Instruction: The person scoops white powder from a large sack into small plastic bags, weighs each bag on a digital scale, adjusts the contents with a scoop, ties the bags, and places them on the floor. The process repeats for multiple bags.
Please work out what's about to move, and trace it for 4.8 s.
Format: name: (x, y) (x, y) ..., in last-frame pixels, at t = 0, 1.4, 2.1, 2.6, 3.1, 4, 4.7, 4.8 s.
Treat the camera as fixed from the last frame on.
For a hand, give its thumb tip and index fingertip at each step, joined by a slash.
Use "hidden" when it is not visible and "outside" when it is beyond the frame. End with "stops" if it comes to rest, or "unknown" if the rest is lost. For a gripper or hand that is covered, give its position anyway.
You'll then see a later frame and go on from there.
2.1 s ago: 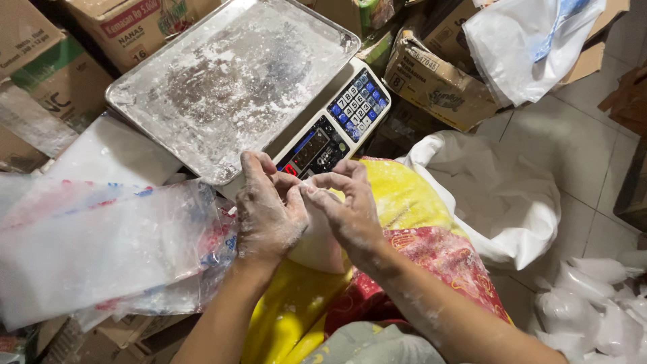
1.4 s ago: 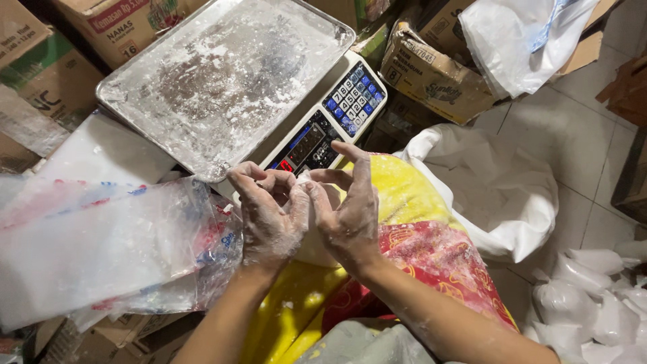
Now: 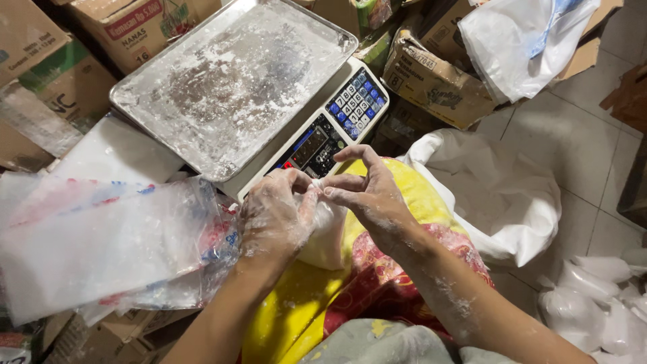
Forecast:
small plastic bag filled with white powder: (323, 235) (318, 249) (318, 250) (334, 233) (345, 243) (373, 144) (343, 226) (342, 233)
left hand: (316, 192)/(307, 190) (319, 195)/(301, 172) (317, 201)/(319, 157) (342, 183)/(347, 197) (360, 211)/(356, 220) (344, 133)/(359, 131) (366, 169)/(369, 178) (369, 187)/(364, 188)
right hand: (329, 191)/(338, 159) (326, 210)/(336, 176) (326, 179)/(318, 179) (353, 161)/(346, 136) (405, 217)/(406, 210) (349, 167)/(337, 178) (385, 184)/(375, 194) (391, 187)/(376, 197)

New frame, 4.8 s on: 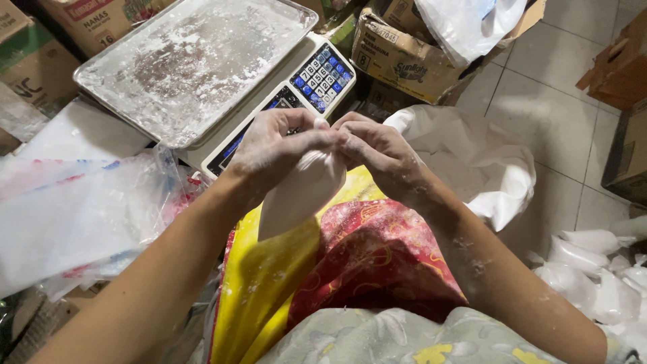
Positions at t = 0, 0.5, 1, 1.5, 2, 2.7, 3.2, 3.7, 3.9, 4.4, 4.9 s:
small plastic bag filled with white powder: (301, 188) (302, 210) (306, 214) (303, 213) (299, 212) (303, 217) (324, 200) (315, 213) (322, 206) (310, 215) (306, 212)
left hand: (325, 142)/(322, 145) (299, 161)/(299, 153) (289, 158)/(292, 144) (297, 159)/(291, 136) (295, 160)/(260, 133) (296, 168)/(272, 145) (309, 160)/(305, 145) (311, 177)/(313, 149) (313, 178)/(310, 159) (311, 176)/(310, 173) (306, 180)/(312, 170)
right hand: (343, 138)/(332, 152) (315, 141)/(305, 151) (291, 167)/(290, 152) (295, 159)/(297, 152) (303, 158)/(290, 152) (314, 184)/(311, 170) (321, 181)/(319, 173) (321, 164)/(322, 172) (311, 160)/(311, 163) (320, 144)/(317, 171) (321, 145)/(325, 179)

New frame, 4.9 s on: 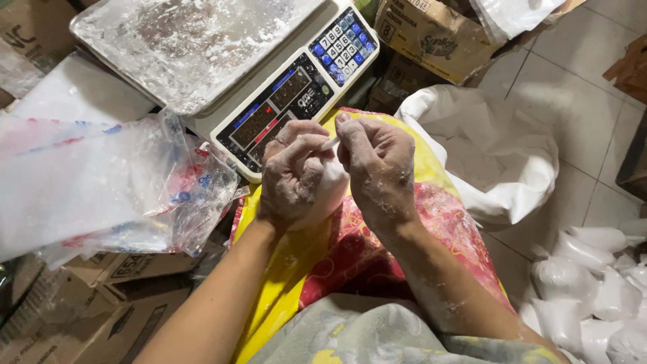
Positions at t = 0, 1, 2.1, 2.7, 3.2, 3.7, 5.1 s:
small plastic bag filled with white powder: (326, 190) (483, 184) (612, 338) outside outside outside hidden
left hand: (324, 155)/(331, 145) (517, 80)/(530, 99) (600, 321)/(595, 288) outside outside/(617, 356) outside/(614, 343) (466, 189)/(466, 179)
right hand: (344, 117)/(345, 156) (515, 183)/(456, 175) (631, 314)/(601, 300) outside outside outside (541, 170)/(551, 154)

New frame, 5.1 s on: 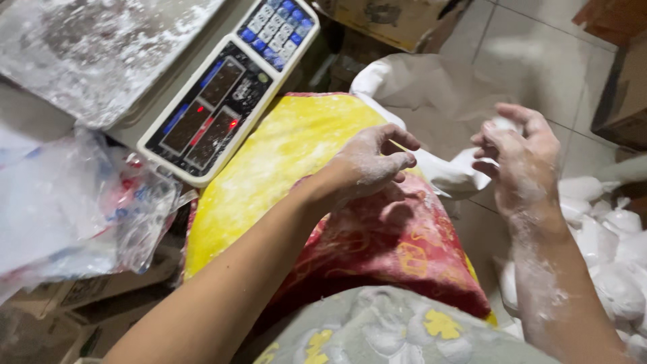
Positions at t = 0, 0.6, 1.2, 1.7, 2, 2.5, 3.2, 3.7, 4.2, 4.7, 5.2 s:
small clear plastic bag: hidden hidden hidden hidden (71, 189) (75, 188) (100, 188) (144, 147) (255, 112) (341, 158) (347, 154)
left hand: (412, 160)/(415, 150) (186, 175)/(189, 158) (55, 197)/(46, 200) (25, 204)/(35, 197) (25, 199)/(48, 191) (35, 199)/(62, 188) (70, 191)/(81, 185) (110, 180)/(68, 180) (221, 109)/(206, 98) (275, 155)/(252, 139) (277, 167)/(257, 159)
right hand: (490, 129)/(500, 112) (238, 229)/(229, 203) (106, 214)/(96, 195) (45, 197)/(65, 194) (57, 193)/(93, 193) (70, 191)/(94, 192) (96, 188)/(110, 189) (181, 109)/(186, 115) (313, 73)/(322, 67) (406, 127)/(414, 102) (425, 130)/(436, 105)

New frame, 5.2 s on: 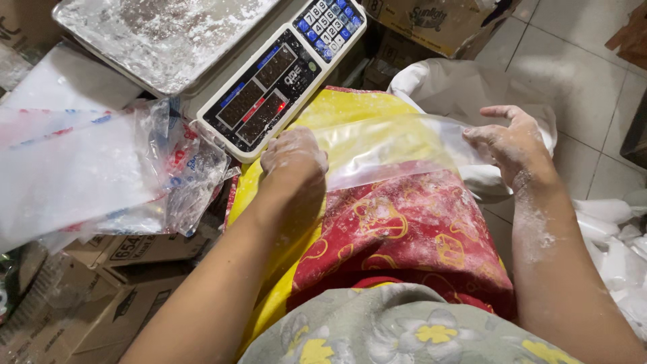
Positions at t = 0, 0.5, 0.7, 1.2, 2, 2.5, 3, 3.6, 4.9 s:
small clear plastic bag: (392, 151) (395, 153) (397, 152) (396, 125) (425, 94) (451, 92) (461, 98) (439, 58) (427, 68)
left hand: (323, 156)/(302, 147) (319, 162)/(308, 150) (320, 173)/(313, 156) (355, 129)/(350, 129) (388, 92)/(392, 93) (423, 69)/(432, 82) (451, 90)/(437, 71) (453, 52)/(436, 37) (418, 77)/(417, 51)
right hand: (472, 135)/(483, 113) (472, 146)/(486, 124) (476, 145)/(492, 125) (475, 113)/(505, 91) (475, 97)/(453, 93) (486, 83)/(456, 86) (488, 98)/(485, 89) (481, 114)/(474, 121) (435, 160)/(448, 137)

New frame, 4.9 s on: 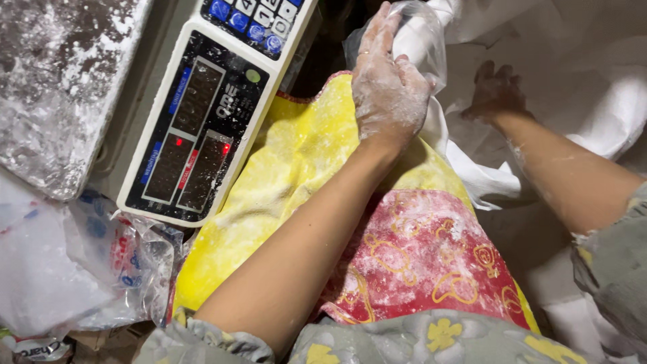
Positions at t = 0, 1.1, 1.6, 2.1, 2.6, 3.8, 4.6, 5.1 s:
small clear plastic bag: (417, 42) (413, 44) (414, 48) (417, 48) (424, 56) (456, 82) (543, 75) (580, 86)
powder-coated scoop: hidden hidden hidden hidden (467, 96) (546, 104) outside outside
left hand: (403, 61)/(396, 12) (399, 60)/(397, 17) (400, 68)/(396, 18) (399, 70)/(400, 23) (393, 78)/(402, 20) (442, 102)/(448, 45) (602, 58)/(608, 50) (617, 72)/(639, 54)
right hand: (462, 119)/(483, 77) (483, 127)/(505, 70) (448, 135)/(481, 106) (421, 104)/(432, 103) (485, 77)/(480, 74) (611, 92)/outside outside outside

